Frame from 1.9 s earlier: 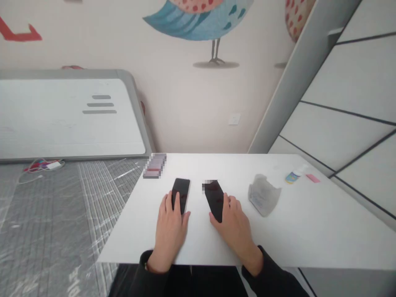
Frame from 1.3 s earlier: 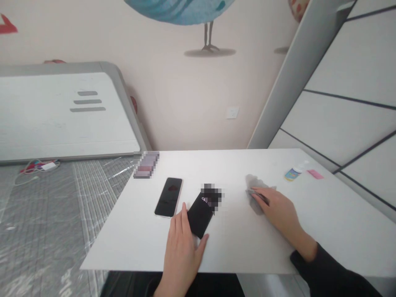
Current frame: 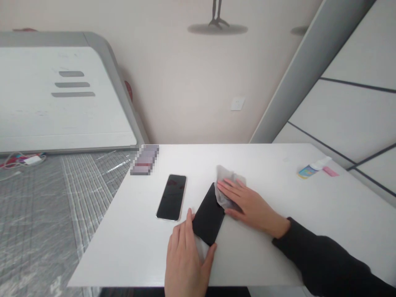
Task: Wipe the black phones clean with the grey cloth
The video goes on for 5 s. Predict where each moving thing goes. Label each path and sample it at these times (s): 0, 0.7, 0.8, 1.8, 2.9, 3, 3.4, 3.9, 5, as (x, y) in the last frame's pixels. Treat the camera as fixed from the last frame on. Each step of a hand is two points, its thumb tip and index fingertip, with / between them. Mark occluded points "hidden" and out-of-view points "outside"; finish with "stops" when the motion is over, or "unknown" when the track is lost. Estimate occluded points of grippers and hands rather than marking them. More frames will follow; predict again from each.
black phone with white back: (210, 214) (214, 206) (210, 214) (209, 216) (214, 222) (212, 225) (216, 221) stops
grey cloth: (230, 187) (209, 226) (214, 214) (225, 193) (239, 204) (235, 205) (216, 217) (229, 206) (235, 204)
left hand: (207, 241)/(190, 211) (205, 242)/(190, 212) (205, 242)/(190, 212) (204, 242)/(190, 212) (202, 245)/(202, 223) (199, 242)/(202, 225) (202, 244)/(197, 217) (206, 245)/(199, 220) (206, 243)/(198, 219)
right hand: (219, 223)/(212, 193) (215, 263)/(200, 212) (218, 258)/(201, 213) (213, 241)/(204, 205) (250, 216)/(229, 205) (249, 216)/(230, 206) (215, 250)/(202, 218) (218, 257)/(208, 211) (225, 236)/(220, 204)

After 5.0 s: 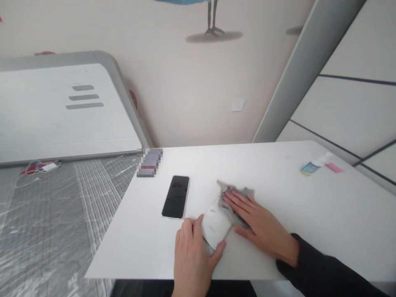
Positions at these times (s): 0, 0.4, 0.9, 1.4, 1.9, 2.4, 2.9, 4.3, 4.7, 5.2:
black phone with white back: (218, 221) (217, 222) (224, 231) (232, 219) (221, 228) (234, 188) stops
lilac phone with black screen: (176, 196) (176, 196) (176, 196) (176, 196) (176, 196) (177, 193) (203, 183) (198, 200) (194, 187) (193, 184)
grey cloth: (236, 204) (241, 205) (239, 222) (223, 228) (239, 216) (302, 202) (305, 200) stops
clear phone case: hidden hidden hidden hidden hidden hidden hidden (201, 200) (197, 188) (195, 185)
left hand: (210, 243)/(202, 219) (209, 240)/(200, 219) (201, 251)/(224, 234) (202, 247)/(206, 218) (210, 243)/(205, 211) (196, 205)/(177, 184) (189, 196)/(202, 170) (188, 197)/(201, 180) (182, 190)/(194, 168) (178, 188)/(190, 167)
right hand: (228, 236)/(222, 204) (228, 240)/(222, 205) (219, 244)/(213, 213) (218, 279)/(205, 221) (242, 228)/(226, 214) (280, 211)/(274, 195) (210, 171)/(205, 167) (209, 196)/(198, 191) (211, 197)/(200, 178) (203, 196)/(195, 177)

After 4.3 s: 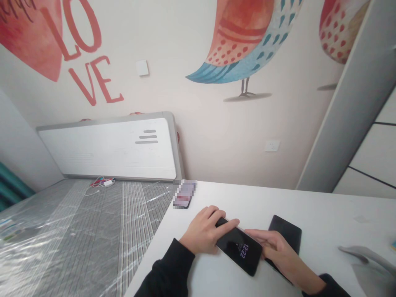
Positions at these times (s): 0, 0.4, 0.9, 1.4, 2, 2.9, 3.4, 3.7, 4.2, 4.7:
lilac phone with black screen: (238, 246) (232, 228) (230, 224) (232, 224) (233, 226) (208, 209) (203, 208) (209, 213) (235, 234) (238, 241)
grey cloth: (372, 271) (372, 271) (372, 271) (372, 271) (372, 271) (372, 271) (372, 271) (390, 280) (333, 253) (248, 232)
clear phone case: (238, 247) (233, 231) (229, 226) (230, 226) (232, 228) (234, 228) (237, 233) (237, 233) (237, 233) hidden
left hand: (220, 239)/(236, 221) (214, 228)/(228, 205) (210, 225)/(225, 203) (208, 225)/(224, 203) (210, 230)/(225, 205) (209, 205)/(215, 203) (197, 194)/(216, 199) (203, 200)/(213, 197) (225, 211)/(242, 214) (231, 216)/(249, 215)
right hand: (249, 244)/(234, 235) (252, 247)/(235, 219) (242, 243)/(230, 216) (239, 240)/(229, 219) (244, 244)/(233, 221) (251, 225)/(243, 216) (315, 208)/(304, 201) (377, 265)/(371, 266) (312, 227)/(305, 232) (228, 236)/(226, 206)

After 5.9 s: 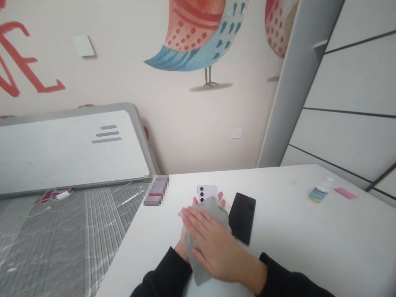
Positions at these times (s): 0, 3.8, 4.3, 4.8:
lilac phone with black screen: (209, 208) (245, 238) (231, 214) (233, 213)
grey cloth: (205, 235) (219, 204) (218, 229) (209, 215)
left hand: (202, 207)/(210, 195) (275, 288)/(280, 239) (241, 235)/(235, 195) (244, 241)/(238, 197)
right hand: (196, 238)/(187, 207) (207, 212)/(233, 195) (215, 225)/(210, 203) (221, 212)/(204, 206)

